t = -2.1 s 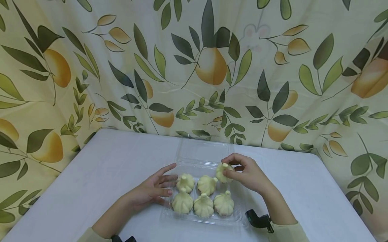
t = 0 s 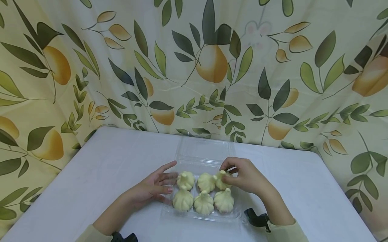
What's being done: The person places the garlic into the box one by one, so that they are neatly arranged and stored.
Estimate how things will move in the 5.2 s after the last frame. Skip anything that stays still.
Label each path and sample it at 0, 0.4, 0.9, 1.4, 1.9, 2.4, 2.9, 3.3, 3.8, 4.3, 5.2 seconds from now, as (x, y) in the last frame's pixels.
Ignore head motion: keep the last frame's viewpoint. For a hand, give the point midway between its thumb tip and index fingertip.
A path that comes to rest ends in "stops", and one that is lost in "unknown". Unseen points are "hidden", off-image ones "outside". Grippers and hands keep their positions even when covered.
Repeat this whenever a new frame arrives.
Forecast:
clear plastic clamshell box: (204, 182) (204, 182) (204, 182) (204, 182) (204, 182) (204, 182) (204, 182) (204, 184) (206, 182) (206, 189) (205, 190)
left hand: (181, 175) (181, 175) (181, 175) (179, 170) (162, 153) (179, 171) (180, 171) (181, 180) (180, 179) (178, 173) (177, 177)
right hand: (229, 176) (230, 176) (232, 182) (234, 172) (250, 152) (243, 158) (240, 158) (241, 158) (246, 164) (249, 178) (248, 215)

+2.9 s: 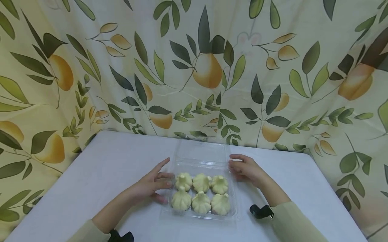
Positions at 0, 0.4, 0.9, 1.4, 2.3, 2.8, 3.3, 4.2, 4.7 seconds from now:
left hand: (178, 172) (179, 180) (178, 180) (176, 173) (175, 178) (175, 181) (169, 208) (171, 212) (169, 212)
right hand: (236, 159) (236, 159) (241, 165) (244, 178) (243, 213) (241, 224) stops

